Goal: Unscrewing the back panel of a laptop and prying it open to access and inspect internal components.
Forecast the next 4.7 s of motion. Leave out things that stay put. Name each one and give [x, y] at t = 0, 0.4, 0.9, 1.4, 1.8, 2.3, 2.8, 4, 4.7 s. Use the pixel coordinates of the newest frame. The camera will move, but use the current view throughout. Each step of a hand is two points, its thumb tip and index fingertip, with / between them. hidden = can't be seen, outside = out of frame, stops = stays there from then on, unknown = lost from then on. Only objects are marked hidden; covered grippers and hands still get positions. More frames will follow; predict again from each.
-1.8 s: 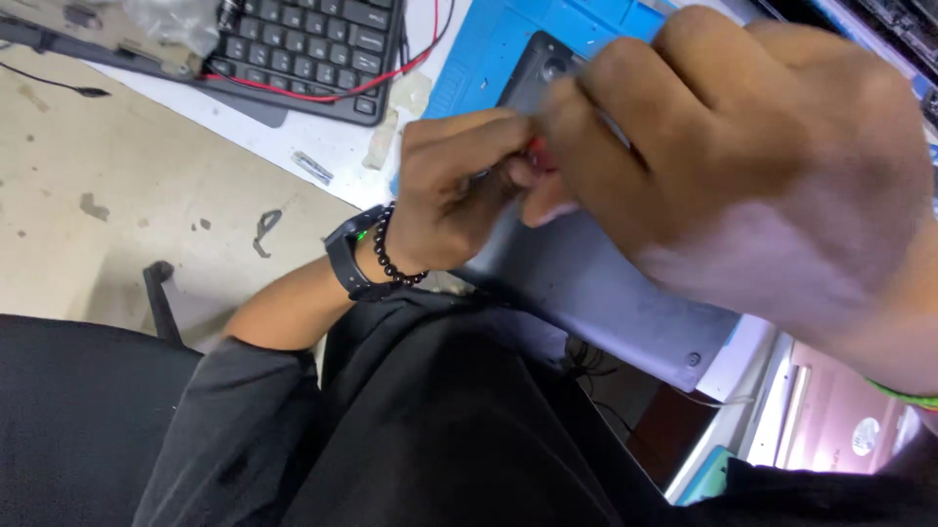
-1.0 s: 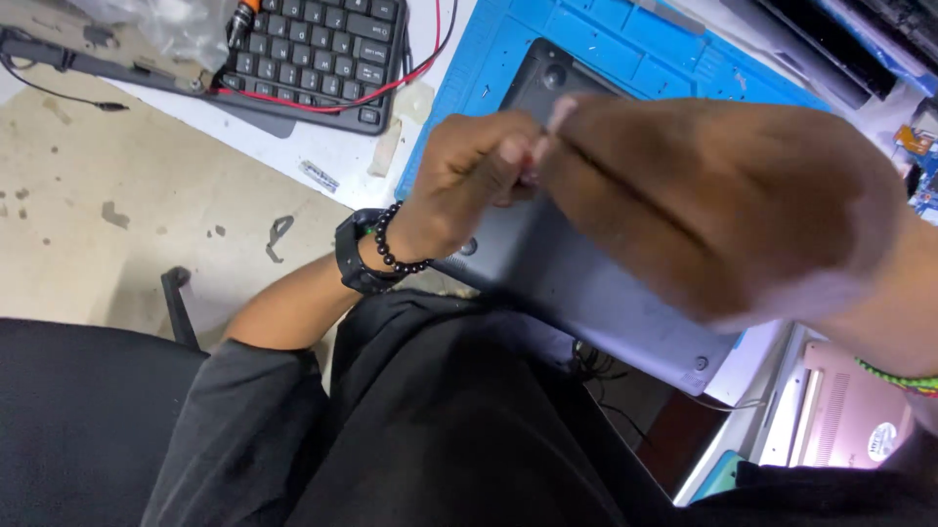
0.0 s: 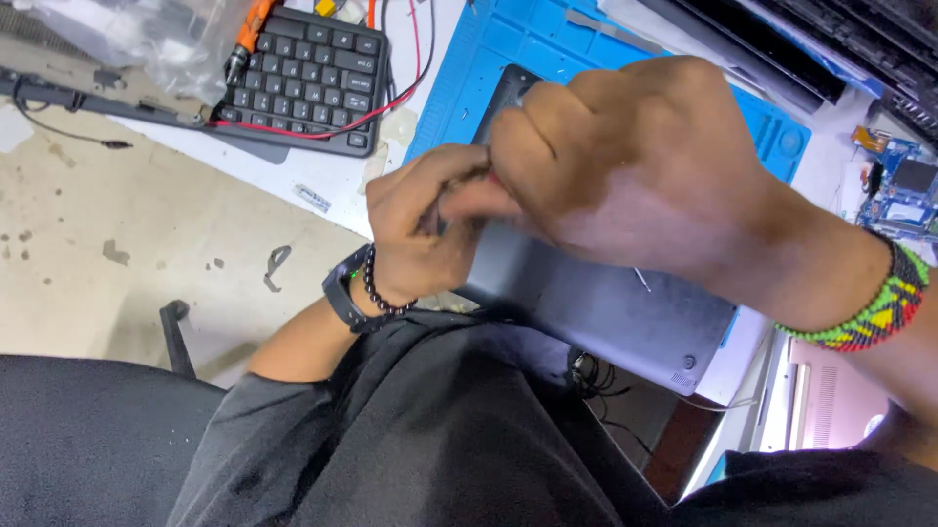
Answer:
long red-handled screwdriver: [488, 176] hidden hidden hidden [489, 192] [490, 190] [507, 203] [502, 179] [507, 174]
left hand: [479, 188]/[486, 161] [475, 163]/[481, 212] [486, 178]/[487, 211] [482, 169]/[496, 175] [502, 194]/[492, 163] [474, 186]/[513, 160] [497, 172]/[508, 215] [490, 147]/[510, 192] [518, 215]/[516, 137]
right hand: [437, 202]/[555, 166] [503, 152]/[543, 172] [519, 169]/[521, 167] [549, 133]/[513, 158] [507, 137]/[572, 172] [507, 156]/[535, 148] [524, 167]/[550, 173] [537, 156]/[528, 143] [512, 162]/[583, 162]

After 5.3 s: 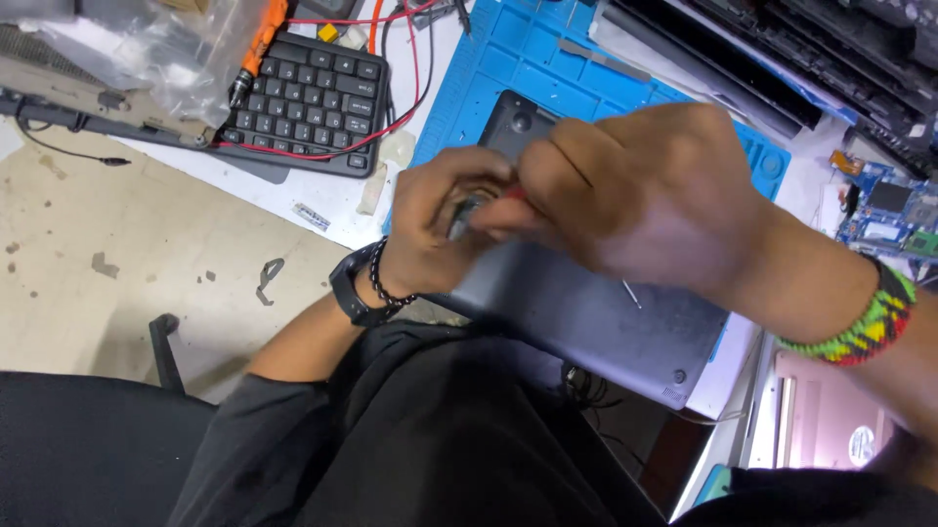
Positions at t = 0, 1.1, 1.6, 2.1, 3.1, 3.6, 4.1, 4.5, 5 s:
long red-handled screwdriver: [509, 193] [533, 201] [719, 252] [716, 264] [706, 310] [715, 307] [712, 305] [709, 315] [763, 353]
left hand: [512, 218]/[505, 175] [396, 133]/[430, 121] [370, 203]/[388, 199] [426, 242]/[409, 199] [608, 301]/[650, 287] [636, 313]/[649, 275] [649, 315]/[657, 277] [627, 280]/[632, 289] [520, 215]/[526, 218]
right hand: [477, 231]/[586, 196] [598, 210]/[579, 213] [801, 227]/[825, 273] unknown

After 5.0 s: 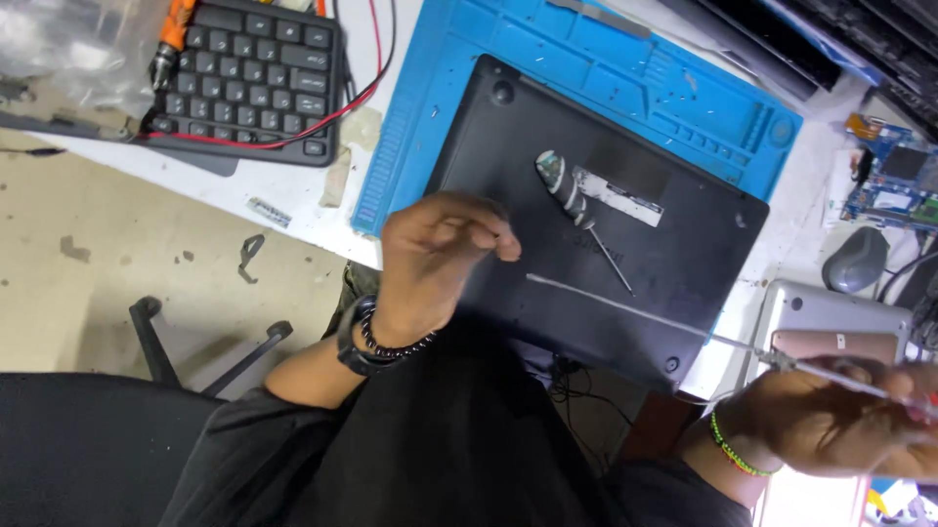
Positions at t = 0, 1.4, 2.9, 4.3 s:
long red-handled screwdriver: [762, 353] [733, 397] [556, 254] [557, 250]
orange precision screwdriver: [176, 25] [176, 25] outside [594, 306]
left hand: [496, 229]/[503, 231] [502, 243]/[512, 243] [242, 64]/[250, 59] [528, 297]/[532, 310]
right hand: [895, 396]/outside [881, 510]/[875, 479] [533, 260]/[540, 227] [615, 293]/[637, 274]

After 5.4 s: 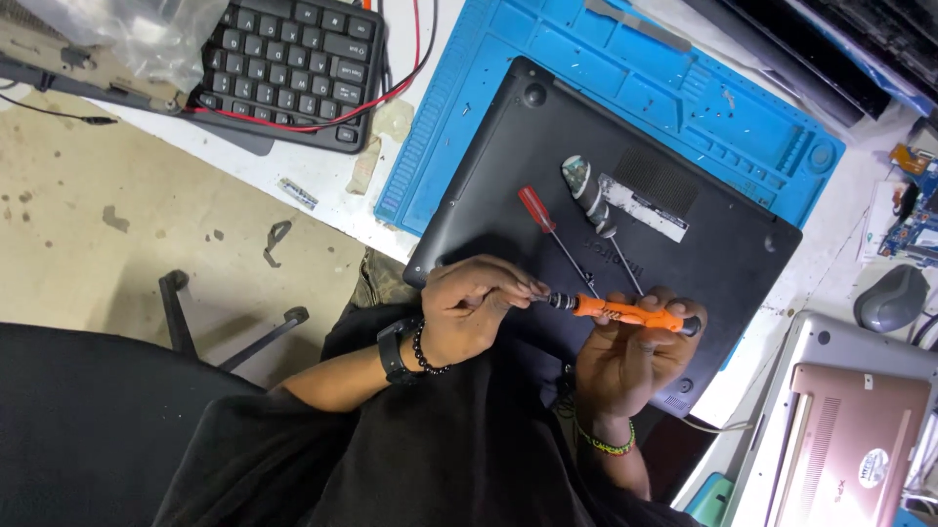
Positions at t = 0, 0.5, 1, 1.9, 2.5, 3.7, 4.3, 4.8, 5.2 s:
orange precision screwdriver: [616, 310] [552, 280] [529, 251] [372, 170] [331, 204] [422, 229] [434, 221] [435, 242] [447, 218]
left hand: [523, 287]/[528, 293] [486, 264]/[486, 271] [518, 330]/[531, 294] [464, 282]/[473, 265] [421, 239]/[430, 222] [473, 232]/[460, 182] [463, 214]/[454, 192] [451, 221]/[448, 187] [423, 212]/[444, 147]
right hand: [672, 337]/[679, 314] [631, 312]/[655, 304] [583, 274]/[637, 242] [463, 177]/[489, 136] [453, 186]/[421, 181] [439, 214]/[493, 196] [426, 222]/[474, 195] [435, 244]/[457, 217] [456, 241]/[445, 225]

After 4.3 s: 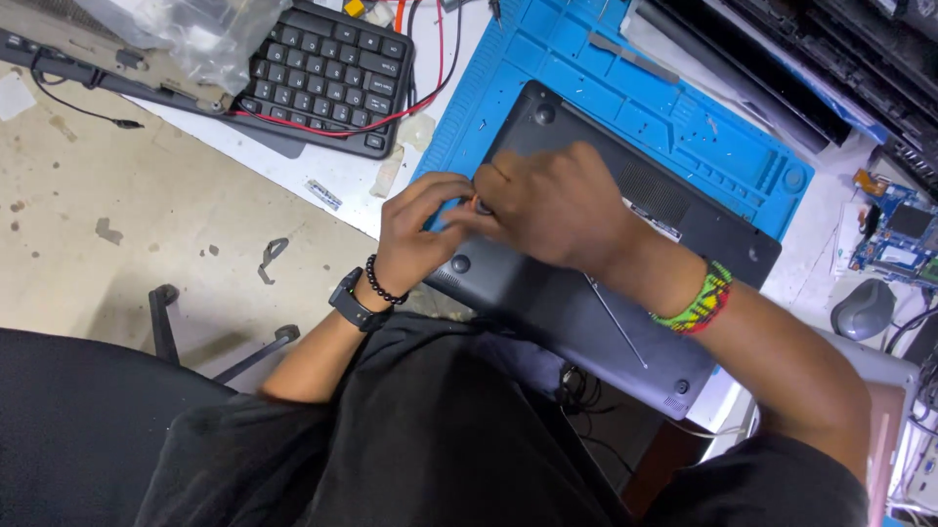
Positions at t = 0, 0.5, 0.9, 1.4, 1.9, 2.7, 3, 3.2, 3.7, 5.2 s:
orange precision screwdriver: [478, 203] [472, 221] [472, 203] [463, 199] [452, 208] [468, 204] [469, 205] [470, 206] [472, 197] hidden
left hand: [484, 215]/[479, 194] [474, 220]/[474, 188] [444, 215]/[470, 154] [446, 202]/[466, 182] [452, 206]/[449, 212] [462, 203]/[472, 212] [473, 220]/[462, 207] [459, 202]/[468, 206] [468, 197]/[478, 212] [465, 199]/[478, 194]
right hand: [457, 216]/[500, 194] [464, 237]/[484, 213] [485, 233]/[474, 219] [471, 236]/[459, 212] [460, 229]/[459, 199] [483, 227]/[477, 213] [460, 230]/[482, 212] [481, 234]/[472, 226] [471, 199]/[492, 187] [492, 216]/[462, 195]

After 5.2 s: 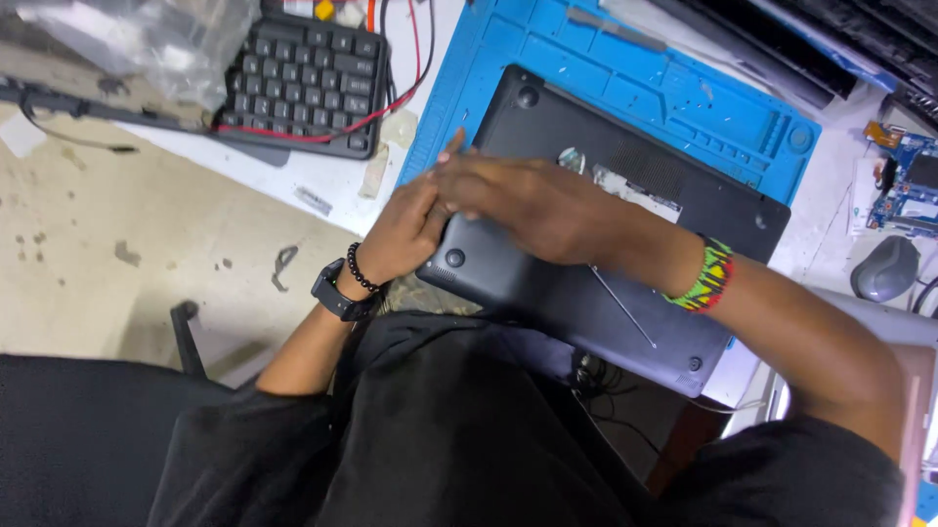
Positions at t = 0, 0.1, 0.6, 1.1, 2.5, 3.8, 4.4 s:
orange precision screwdriver: hidden [476, 180] [478, 201] [462, 203] [519, 164] [578, 304] [569, 305]
left hand: [449, 194]/[461, 188] [430, 183]/[444, 149] [468, 213]/[460, 183] [448, 211]/[468, 182] [449, 222]/[455, 206] [469, 269]/[474, 255] [478, 273]/[480, 257]
right hand: [471, 209]/[440, 190] [476, 199]/[455, 162] [466, 211]/[479, 194] [458, 205]/[478, 191] [539, 152]/[550, 116] [603, 286]/[624, 256] [606, 300]/[621, 279]

